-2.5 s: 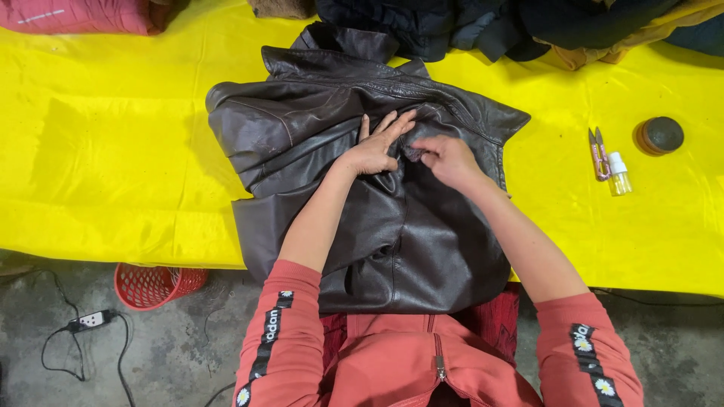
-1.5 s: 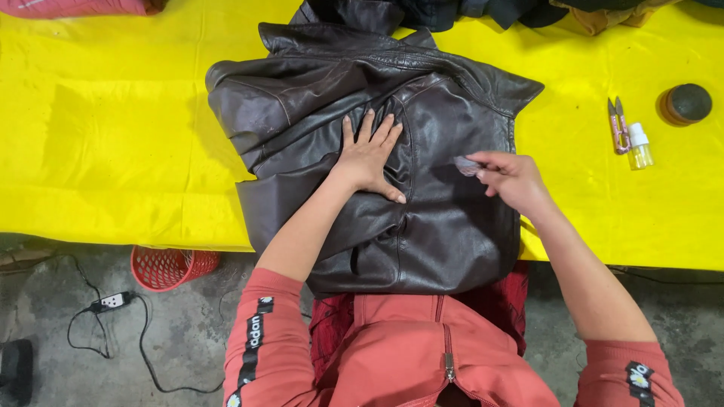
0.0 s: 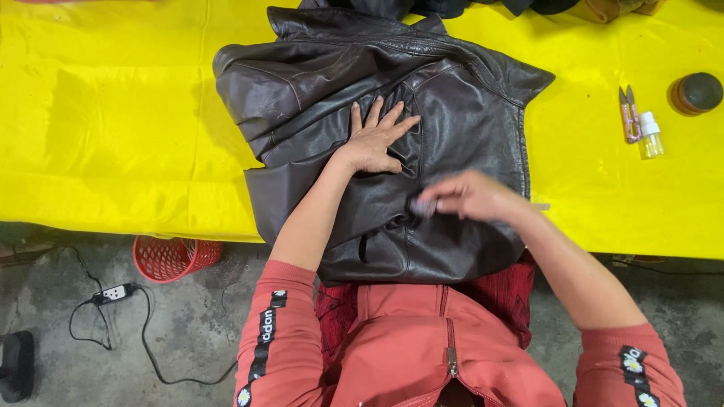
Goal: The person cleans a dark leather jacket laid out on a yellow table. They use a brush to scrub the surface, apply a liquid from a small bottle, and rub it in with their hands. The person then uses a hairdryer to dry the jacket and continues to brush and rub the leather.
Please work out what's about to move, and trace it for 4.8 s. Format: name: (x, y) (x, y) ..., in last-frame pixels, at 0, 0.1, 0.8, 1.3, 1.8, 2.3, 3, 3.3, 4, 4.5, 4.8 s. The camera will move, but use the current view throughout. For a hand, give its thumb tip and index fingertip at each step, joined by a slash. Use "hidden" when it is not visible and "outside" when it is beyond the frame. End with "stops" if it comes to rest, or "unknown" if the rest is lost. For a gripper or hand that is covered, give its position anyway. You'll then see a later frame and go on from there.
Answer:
small wooden-handled brush: (427, 207) (438, 161) (425, 176) (461, 177) (485, 138) (473, 129) (434, 150) (421, 102) (421, 131) (426, 138) (439, 100)
left hand: (400, 173)/(416, 118) (408, 173)/(412, 117) (403, 165)/(407, 117) (413, 179)/(408, 117) (411, 146)/(404, 119) (403, 138)/(406, 108) (406, 141)/(407, 105) (404, 144)/(403, 102) (403, 145)/(401, 103) (403, 145)/(403, 101) (403, 143)/(405, 106)
right hand: (436, 206)/(416, 194) (446, 163)/(432, 153) (434, 175)/(417, 169) (472, 178)/(455, 168) (494, 144)/(483, 131) (481, 130)/(470, 118) (444, 149)/(425, 141) (427, 108)/(418, 92) (429, 127)/(415, 124) (436, 137)/(420, 128) (447, 106)/(437, 97)

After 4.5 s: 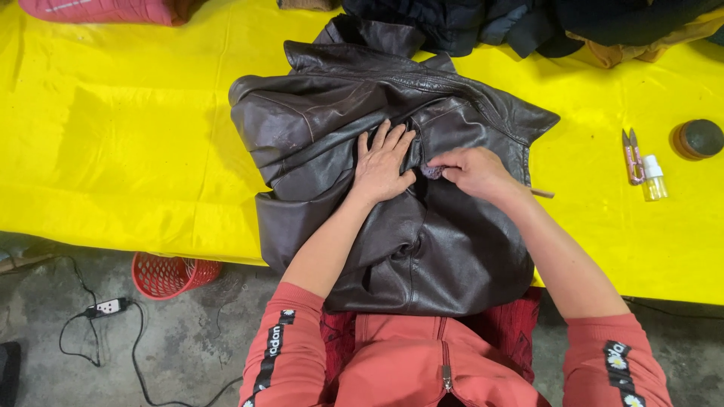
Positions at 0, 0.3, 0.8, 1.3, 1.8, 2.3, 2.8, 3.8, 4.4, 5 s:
small wooden-handled brush: (433, 171) (447, 134) (431, 127) (476, 109) (467, 111) (469, 123) (455, 128) (453, 127) (440, 144) (426, 148)
left hand: (410, 176)/(412, 134) (411, 174)/(414, 139) (410, 175)/(411, 146) (411, 174)/(419, 133) (411, 173)/(418, 139) (412, 175)/(419, 133) (412, 175)/(412, 149) (413, 175)/(411, 153) (410, 180)/(417, 134) (410, 181)/(410, 126)
right hand: (443, 171)/(428, 161) (454, 140)/(445, 131) (436, 133)/(430, 118) (480, 119)/(479, 103) (473, 118)/(469, 100) (475, 132)/(470, 117) (461, 135)/(457, 122) (459, 135)/(454, 121) (450, 152)/(443, 137) (433, 151)/(423, 142)

